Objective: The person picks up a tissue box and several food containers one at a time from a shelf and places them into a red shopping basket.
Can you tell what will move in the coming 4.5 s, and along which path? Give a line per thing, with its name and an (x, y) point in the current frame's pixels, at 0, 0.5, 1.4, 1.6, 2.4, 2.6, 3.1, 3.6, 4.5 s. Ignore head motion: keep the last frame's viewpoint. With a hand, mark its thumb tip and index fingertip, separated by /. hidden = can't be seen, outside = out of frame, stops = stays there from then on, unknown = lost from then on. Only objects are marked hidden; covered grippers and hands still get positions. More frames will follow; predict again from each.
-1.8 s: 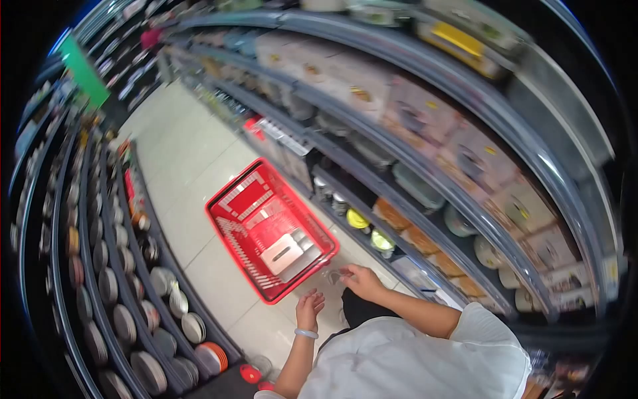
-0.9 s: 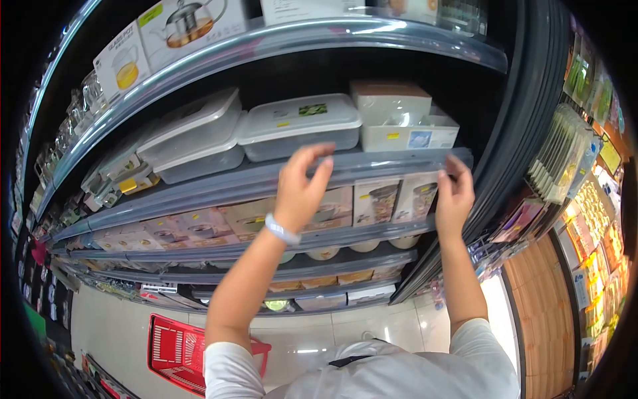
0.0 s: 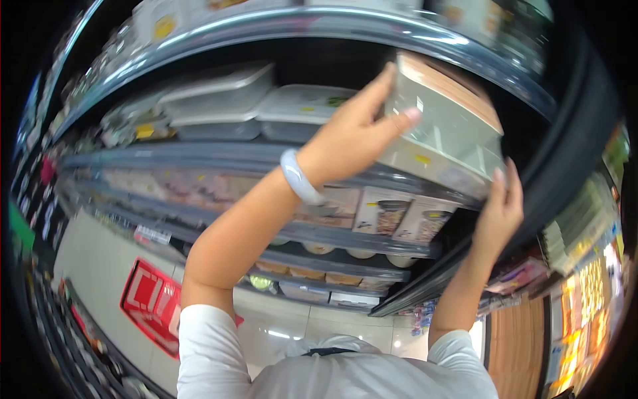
tissue box with wooden lid: (442, 128) (158, 253) (166, 314) (174, 320) (164, 319) stops
white-lidded plastic food container: (302, 113) (302, 113) (302, 113) (302, 113) (302, 113) (302, 113) (302, 113) (323, 115) (181, 267)
left hand: (412, 117)/(397, 71) (136, 295)/(121, 270) (161, 331)/(159, 329) (171, 338)/(170, 336) (171, 326)/(170, 324) (184, 304)/(185, 299) (217, 197)/(223, 181) (272, 141)/(258, 128) (165, 317)/(155, 307)
right hand: (499, 172)/(509, 162) (210, 269)/(216, 240) (182, 306)/(179, 293) (188, 309)/(185, 299) (183, 312)/(182, 300) (210, 312)/(210, 299) (292, 233)/(297, 218) (378, 113)/(390, 123) (215, 275)/(214, 260)

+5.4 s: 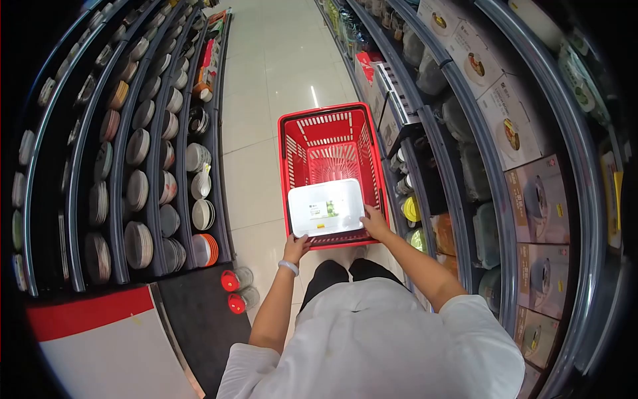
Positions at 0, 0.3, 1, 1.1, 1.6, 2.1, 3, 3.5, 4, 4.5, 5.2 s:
stack of two white-lidded plastic containers: hidden hidden hidden hidden hidden hidden hidden (340, 193) (324, 205) stops
left hand: (307, 235)/(304, 234) (306, 232)/(305, 234) (334, 215)/(335, 207) (375, 225)/(378, 215) unknown
right hand: (362, 220)/(362, 206) (360, 220)/(365, 207) (396, 241)/(409, 231) (420, 254)/(435, 244) unknown

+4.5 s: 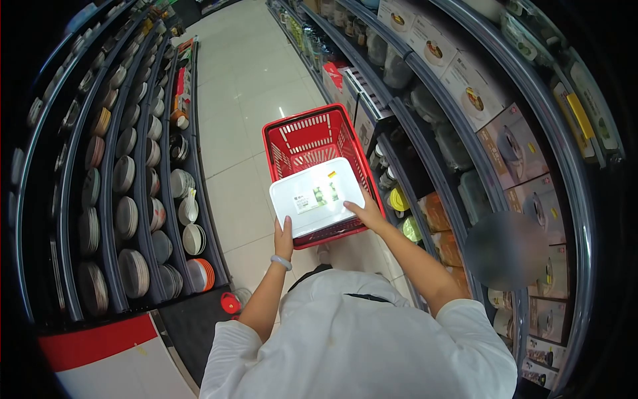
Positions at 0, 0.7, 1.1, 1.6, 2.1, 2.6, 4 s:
rectangular glass container with green lid: (592, 105) (592, 105) (592, 105) (592, 105) (597, 105) (604, 116) (309, 144)
left hand: (287, 218)/(286, 212) (290, 215)/(287, 208) (275, 211)/(273, 205) (384, 125)/(377, 109) (578, 52)/(563, 52) unknown
right hand: (346, 205)/(355, 185) (352, 210)/(359, 195) (359, 209)/(369, 193) (473, 209)/(489, 188) unknown

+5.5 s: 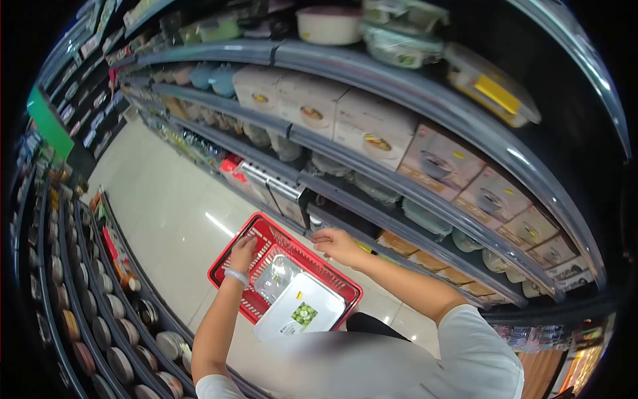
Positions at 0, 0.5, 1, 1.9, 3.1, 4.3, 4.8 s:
clear container with yellow clips: (490, 88) (490, 88) (497, 87) (386, 141) (274, 278) (276, 269) (276, 269)
left hand: (255, 239)/(255, 236) (459, 66)/(442, 76) (483, 62)/(452, 69) (316, 193)/(316, 177) (269, 299)/(271, 296) (298, 37)/(302, 41) outside/(364, 2)
right hand: (315, 246)/(312, 237) (557, 119)/(558, 113) (530, 99)/(522, 108) (476, 153)/(452, 136) (282, 265)/(284, 254) (438, 40)/(436, 34) (440, 1)/(438, 23)

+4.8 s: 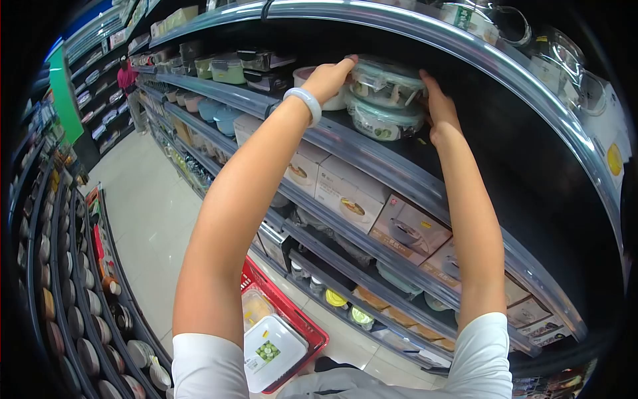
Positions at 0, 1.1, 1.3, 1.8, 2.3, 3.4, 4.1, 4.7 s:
round glass container with teal lid: (386, 83) (226, 208) (219, 269) (240, 319) (241, 318) (246, 316) stops
round glass container with teal lid: (385, 119) (385, 119) (385, 119) (385, 119) (385, 119) (385, 119) (386, 114) (400, 104)
left hand: (357, 60)/(351, 72) (200, 235)/(197, 209) (210, 290)/(200, 276) (235, 326)/(231, 324) (236, 327)/(231, 326) (209, 297)/(212, 292) (357, 94)/(340, 104) (393, 87)/(373, 95)
right hand: (422, 73)/(422, 92) (258, 200)/(259, 198) (233, 265)/(233, 258) (250, 314)/(247, 306) (252, 314)/(248, 303) (294, 290)/(293, 278) (416, 108)/(423, 119) (423, 98)/(419, 104)

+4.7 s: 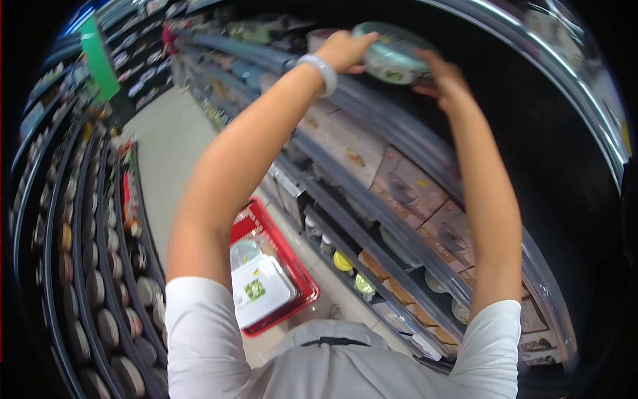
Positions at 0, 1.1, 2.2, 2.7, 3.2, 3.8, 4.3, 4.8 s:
round glass container with teal lid: (393, 56) (221, 242) (222, 254) stops
white bowl with pink lid: (319, 40) (319, 40) (319, 40) (319, 40) (337, 45) (330, 36) (209, 147) (223, 246)
left hand: (379, 37)/(368, 47) (221, 260)/(219, 256) (218, 257)/(216, 254) (252, 93)/(249, 84) (319, 33)/(308, 44) (315, 31)/(298, 32) (199, 168)/(198, 154) (223, 261)/(216, 253)
right hand: (417, 51)/(421, 62) (237, 245)/(237, 238) (257, 237)/(262, 221) (326, 60)/(337, 47) (357, 35)/(367, 47) (348, 33)/(355, 41) (224, 155)/(233, 134) (233, 249)/(234, 231)

